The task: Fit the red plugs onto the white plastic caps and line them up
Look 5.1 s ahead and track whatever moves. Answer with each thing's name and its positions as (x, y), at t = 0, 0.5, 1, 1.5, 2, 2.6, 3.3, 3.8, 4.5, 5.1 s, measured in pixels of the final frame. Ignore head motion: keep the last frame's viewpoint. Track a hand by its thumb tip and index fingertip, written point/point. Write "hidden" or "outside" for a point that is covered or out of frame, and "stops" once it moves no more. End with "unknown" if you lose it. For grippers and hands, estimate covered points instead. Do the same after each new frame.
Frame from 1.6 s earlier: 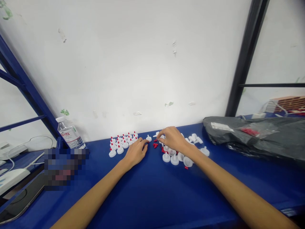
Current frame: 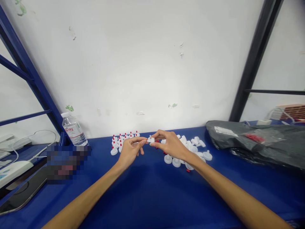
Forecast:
white plastic cap: (152, 140) (150, 138) (133, 143) (129, 147) (129, 147) (130, 147) hidden hidden hidden hidden
white plastic cap: hidden hidden hidden hidden (167, 139) (165, 142) (154, 139) (153, 140) (149, 138) (135, 146)
small red plug: (146, 141) (146, 138) (136, 141) (129, 143) (129, 143) (129, 142) hidden hidden hidden hidden
small red plug: hidden hidden hidden hidden hidden (158, 146) (149, 143) (149, 141) (146, 137) hidden
left hand: (147, 140)/(148, 140) (147, 138)/(147, 137) (136, 138)/(137, 140) (127, 144)/(130, 146) (138, 143)/(140, 143) (155, 145)/(157, 145) (150, 144)/(152, 142) (150, 143)/(149, 140) (146, 136)/(147, 137) (134, 143)/(135, 144)
right hand: (152, 144)/(152, 140) (150, 139)/(150, 138) (153, 134)/(151, 131) (158, 132)/(156, 131) (164, 137)/(164, 139) (163, 142)/(164, 142) (154, 144)/(151, 136) (153, 146)/(152, 138) (149, 138)/(148, 138) (157, 131)/(154, 134)

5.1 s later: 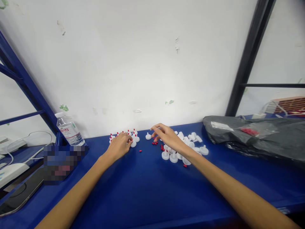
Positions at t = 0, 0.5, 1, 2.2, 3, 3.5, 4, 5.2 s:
white plastic cap: hidden hidden (166, 145) (152, 155) (151, 148) (151, 146) (150, 142) (149, 142)
small red plug: (141, 151) (141, 151) (142, 151) (143, 141) (143, 138) (145, 141) (145, 139) (148, 137)
left hand: (132, 141)/(132, 143) (133, 139)/(136, 139) (142, 151)/(143, 152) (142, 142)/(145, 142) (144, 137)/(145, 139) (147, 140)/(147, 142) (145, 137)/(148, 139) (146, 142)/(149, 137)
right hand: (154, 128)/(151, 131) (162, 131)/(161, 134) (162, 145)/(167, 144) (152, 160)/(153, 156) (150, 153)/(145, 148) (148, 150)/(144, 138) (146, 147)/(146, 136) (147, 147)/(147, 133)

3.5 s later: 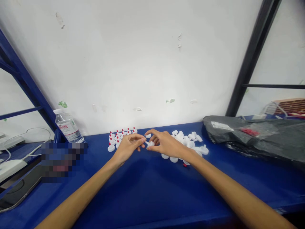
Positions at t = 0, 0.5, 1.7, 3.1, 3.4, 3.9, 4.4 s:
white plastic cap: (151, 144) (149, 140) (149, 141) (137, 141) stops
white plastic cap: hidden hidden hidden hidden (165, 137) (161, 133) (158, 135)
small red plug: (145, 140) (145, 137) (148, 135) (137, 137) stops
left hand: (147, 138)/(147, 141) (145, 136)/(148, 137) (146, 140)/(149, 135) (136, 138)/(138, 137) (143, 139)/(145, 138) (153, 145)/(156, 143) (149, 144)/(152, 146)
right hand: (148, 149)/(144, 137) (146, 145)/(146, 134) (147, 145)/(147, 131) (163, 131)/(161, 132) (163, 141)/(164, 137) (159, 133)/(159, 131) (157, 134)/(155, 133)

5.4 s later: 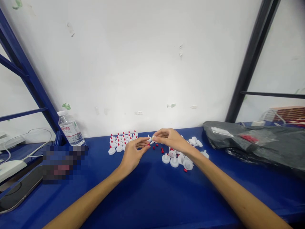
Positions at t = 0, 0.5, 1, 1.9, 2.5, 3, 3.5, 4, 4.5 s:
white plastic cap: (153, 139) (151, 138) (150, 141) (122, 153) (109, 157) stops
white plastic cap: hidden hidden hidden hidden (163, 141) (164, 140) (161, 138) (154, 138) (152, 138)
small red plug: (150, 144) (147, 138) (147, 140) hidden hidden (108, 153) stops
small red plug: (154, 148) (154, 148) (154, 148) (154, 148) (154, 148) (154, 148) (152, 150) (149, 142) (147, 139)
left hand: (150, 146)/(150, 139) (149, 140)/(149, 138) (148, 141)/(149, 140) (121, 150)/(123, 152) (107, 153)/(109, 151) (151, 151)/(155, 144) (151, 151)/(153, 152) (149, 142)/(149, 142) (149, 140)/(148, 140)
right hand: (152, 139)/(154, 138) (152, 141)/(152, 138) (150, 143)/(151, 141) (154, 134)/(153, 136) (161, 135)/(158, 136) (162, 141)/(159, 140) (158, 139)/(156, 133) (152, 139)/(152, 138) (152, 138)/(152, 137)

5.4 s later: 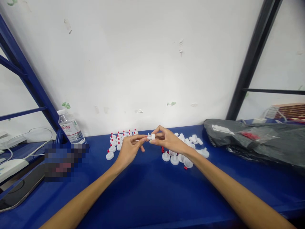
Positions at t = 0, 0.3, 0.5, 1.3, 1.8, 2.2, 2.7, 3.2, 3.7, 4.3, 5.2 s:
white plastic cap: (152, 137) (151, 138) (150, 138) (124, 154) (119, 153) stops
white plastic cap: (166, 156) (166, 156) (166, 156) (166, 156) (166, 156) (166, 157) (165, 135) (162, 140) (157, 146) (157, 146) (149, 143)
small red plug: (147, 137) (146, 139) (146, 137) hidden hidden hidden (118, 148) stops
small red plug: hidden hidden hidden hidden (158, 143) (158, 143) (158, 143) (151, 144) (150, 142) (152, 143) (145, 139)
left hand: (148, 138)/(149, 137) (146, 139)/(148, 140) (147, 138)/(148, 138) (120, 151)/(122, 153) (115, 151)/(118, 153) (134, 141)/(135, 143) (157, 144)/(159, 145) (149, 147)/(153, 145) (152, 143)/(153, 142) (153, 144)/(153, 143) (147, 140)/(147, 139)
right hand: (151, 143)/(154, 137) (151, 142)/(153, 139) (151, 138)/(152, 139) (154, 129)/(153, 133) (159, 131)/(159, 136) (166, 159)/(168, 155) (163, 133)/(166, 134) (155, 137)/(157, 138) (149, 141)/(150, 139) (150, 139)/(151, 139) (158, 125)/(152, 136)

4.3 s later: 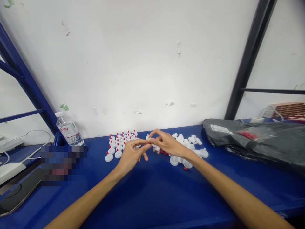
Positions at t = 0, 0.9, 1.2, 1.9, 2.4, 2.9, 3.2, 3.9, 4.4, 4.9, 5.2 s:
white plastic cap: (156, 147) (148, 144) (131, 152) (125, 152) (125, 152) (125, 152) (125, 152) (125, 152) hidden hidden hidden
white plastic cap: hidden hidden hidden hidden (171, 142) (168, 142) (166, 137) (162, 133) (150, 141) stops
small red plug: (152, 144) (145, 140) (131, 147) hidden hidden (124, 147) (124, 147) (124, 147) hidden hidden hidden
small red plug: hidden hidden hidden hidden hidden (162, 148) (163, 146) (155, 142) (144, 141) stops
left hand: (152, 145)/(152, 144) (146, 141)/(146, 140) (131, 147)/(133, 150) (123, 148)/(127, 147) (136, 143)/(136, 146) (151, 150)/(155, 148) (160, 146)/(164, 144) (156, 144)/(156, 145) (144, 141)/(146, 140) (145, 141)/(148, 140) (145, 144)/(147, 143)
right hand: (149, 140)/(150, 140) (156, 126)/(151, 137) (162, 121)/(156, 132) (166, 136)/(166, 138) (170, 146)/(171, 143) (165, 141)/(165, 138) (165, 132)/(164, 134) (161, 136)/(159, 131) (150, 145)/(148, 139) stops

